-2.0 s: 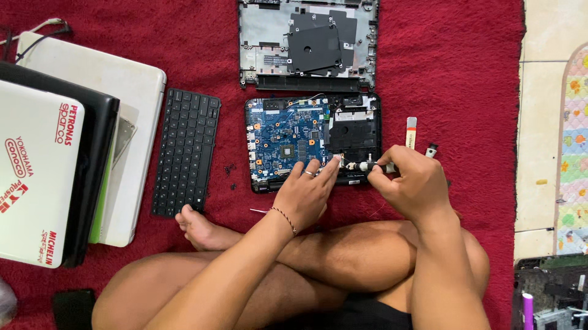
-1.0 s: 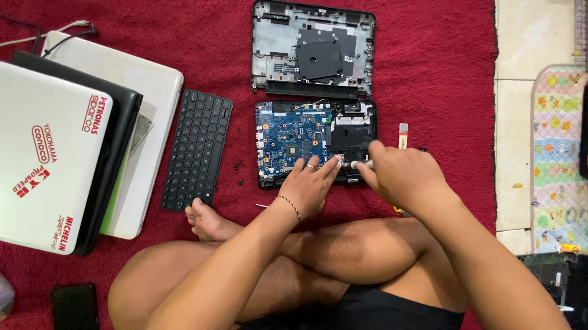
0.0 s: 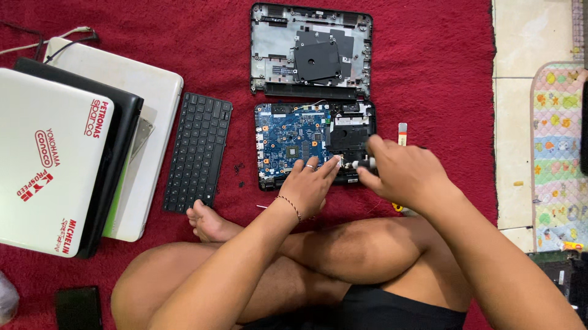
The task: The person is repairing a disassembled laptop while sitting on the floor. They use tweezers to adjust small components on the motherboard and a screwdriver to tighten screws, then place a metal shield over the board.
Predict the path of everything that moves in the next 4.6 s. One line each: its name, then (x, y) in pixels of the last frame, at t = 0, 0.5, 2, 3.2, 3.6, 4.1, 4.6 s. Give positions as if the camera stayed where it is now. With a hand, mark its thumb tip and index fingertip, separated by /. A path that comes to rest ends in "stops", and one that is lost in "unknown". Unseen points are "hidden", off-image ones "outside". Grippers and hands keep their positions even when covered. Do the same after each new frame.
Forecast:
black and silver precision screwdriver: (364, 163) (362, 161) (361, 165) (390, 119) (381, 143) (382, 145) (383, 138)
left hand: (320, 197)/(336, 167) (320, 196)/(337, 167) (319, 195)/(335, 167) (293, 141)/(296, 119) (295, 146)/(296, 119) (296, 148)/(296, 119) (294, 120)/(292, 103)
right hand: (367, 165)/(386, 162) (359, 171)/(368, 149) (364, 172)/(374, 165) (389, 145)/(397, 141) (382, 164)/(389, 160) (385, 159)/(390, 156) (319, 113)/(319, 99)

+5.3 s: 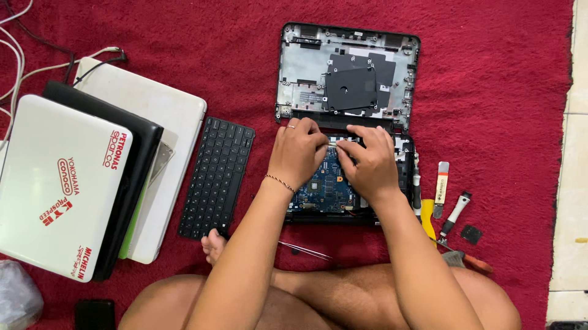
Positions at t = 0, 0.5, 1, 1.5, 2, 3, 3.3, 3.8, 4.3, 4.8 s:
left hand: (322, 147)/(324, 144) (322, 147)/(323, 141) (321, 149)/(321, 146) (322, 150)/(324, 147) (325, 149)/(330, 147) (342, 159)/(353, 149) (341, 159)/(353, 147) (337, 162)/(353, 148) (337, 158)/(342, 154) (337, 158)/(343, 154)
right hand: (338, 148)/(338, 145) (340, 144)/(345, 149) (338, 142)/(344, 147) (335, 143)/(354, 120) (349, 139)/(375, 113) (360, 147)/(360, 142) (360, 147)/(362, 144) (358, 153)/(360, 154) (358, 152)/(360, 154) (352, 155)/(354, 154)

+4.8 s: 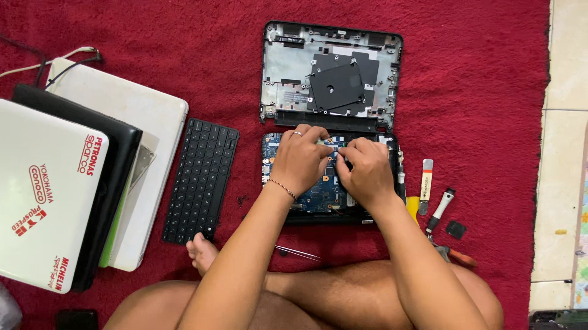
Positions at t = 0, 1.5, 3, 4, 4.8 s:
black and silver precision screwdriver: (401, 178) (402, 172) (358, 235) (372, 180) (371, 179)
left hand: (323, 158)/(329, 153) (298, 263)/(298, 232) (271, 218)/(259, 218) (296, 175)/(295, 166) (291, 171)/(294, 158)
right hand: (338, 154)/(340, 153) (395, 182)/(398, 176) (372, 219)/(383, 209) (388, 174)/(404, 170) (387, 175)/(405, 174)

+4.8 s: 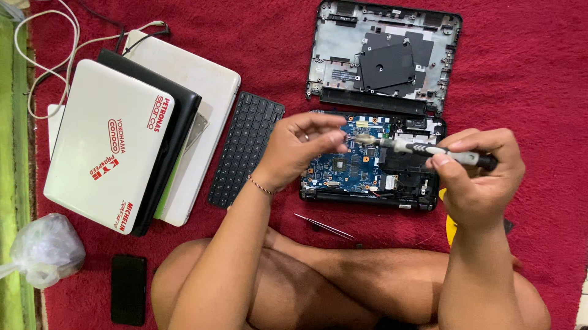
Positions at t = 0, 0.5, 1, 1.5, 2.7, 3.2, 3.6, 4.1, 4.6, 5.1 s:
black and silver precision screwdriver: (424, 149) (487, 122) (486, 122) (485, 121) (482, 122) (428, 133) (425, 133) (422, 131) (419, 129) (414, 128)
left hand: (341, 141)/(344, 130) (295, 136)/(295, 131) (300, 188)/(291, 171) (303, 192)/(293, 170) (315, 166)/(301, 159) (315, 158)/(300, 150) (296, 139)/(297, 145) (305, 147)/(310, 125) (350, 184)/(362, 150) (350, 185)/(364, 151)
right hand: (439, 152)/(459, 150) (511, 136)/(527, 131) (509, 135)/(524, 131) (508, 134)/(525, 130) (504, 132)/(522, 130) (439, 130)/(451, 130) (435, 130)/(448, 128) (430, 129)/(443, 125) (431, 129)/(440, 127) (421, 130)/(430, 128)

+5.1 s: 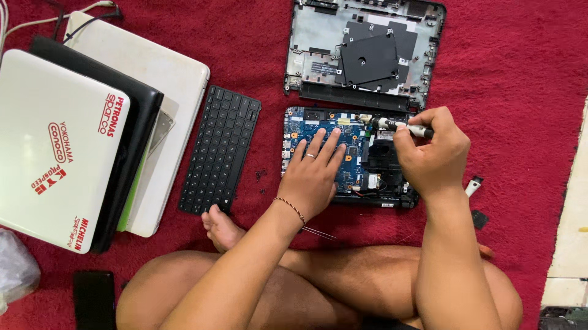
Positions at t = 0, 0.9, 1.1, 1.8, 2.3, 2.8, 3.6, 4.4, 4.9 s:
black and silver precision screwdriver: (397, 126) (375, 113) (368, 111) (373, 114) (370, 118) (363, 117) (369, 118) (372, 111) (374, 114)
left hand: (331, 184)/(345, 148) (322, 175)/(340, 146) (306, 148)/(320, 129) (271, 135)/(280, 119) (273, 141)/(280, 127) (269, 142)/(279, 139) (260, 146)/(274, 152) (267, 151)/(272, 163) (266, 154)/(275, 158)
right hand: (403, 128)/(413, 127) (366, 107)/(401, 109) (360, 103)/(398, 103) (368, 113)/(395, 91) (375, 114)/(398, 102) (359, 109)/(393, 101) (369, 120)/(396, 103) (367, 101)/(405, 105) (366, 105)/(405, 102)

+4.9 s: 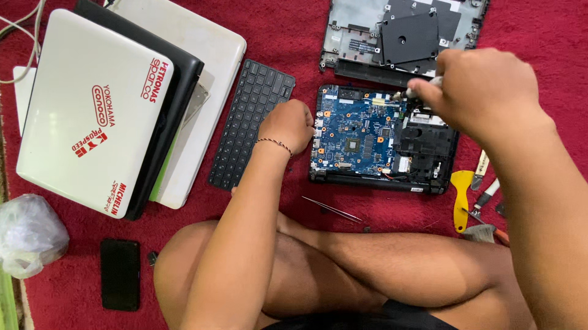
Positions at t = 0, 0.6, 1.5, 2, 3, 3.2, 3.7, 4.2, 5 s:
black and silver precision screwdriver: (423, 86) (424, 85) (398, 209) (404, 201) stops
black HP laptop with exposed blue motherboard: (384, 139) (384, 139) (384, 139) (385, 139) (436, 114) (434, 117) (412, 153) (446, 143) (467, 130)
left hand: (302, 129)/(310, 134) (303, 130)/(311, 129) (318, 136)/(315, 124) (324, 151)/(311, 119) (329, 111)/(331, 84) (316, 135)/(323, 111) (341, 126)/(326, 109) (357, 98)/(362, 79) (325, 65)/(356, 70)
right hand: (413, 78)/(453, 76) (413, 88)/(447, 72) (422, 214)/(419, 199) (432, 158)/(452, 138) (486, 135)/(508, 133) (481, 135)/(501, 127) (481, 184)/(473, 156) (538, 169)/(534, 167) (536, 153)/(562, 146)

